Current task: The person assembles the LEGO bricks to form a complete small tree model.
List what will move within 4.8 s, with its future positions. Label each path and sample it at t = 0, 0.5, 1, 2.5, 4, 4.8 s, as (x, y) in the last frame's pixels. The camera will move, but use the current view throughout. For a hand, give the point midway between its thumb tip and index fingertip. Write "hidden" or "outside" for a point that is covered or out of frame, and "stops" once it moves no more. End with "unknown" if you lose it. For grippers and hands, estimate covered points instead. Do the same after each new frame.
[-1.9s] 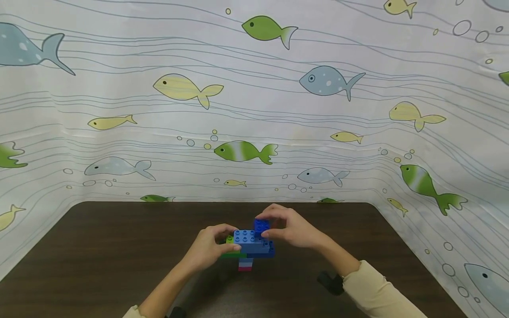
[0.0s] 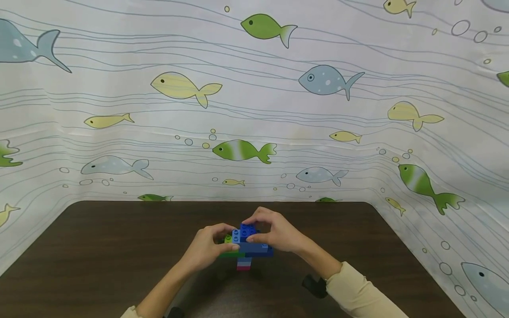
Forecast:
left hand: (234, 242) (234, 241) (234, 241) (240, 232) (240, 233) unknown

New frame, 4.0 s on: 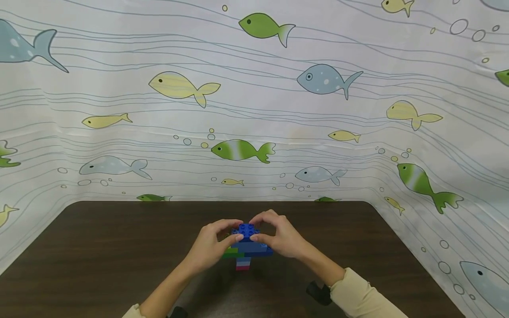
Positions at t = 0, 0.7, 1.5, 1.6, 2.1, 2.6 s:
right hand: (246, 233) (247, 232) (261, 247) (261, 247) (261, 247) (261, 241)

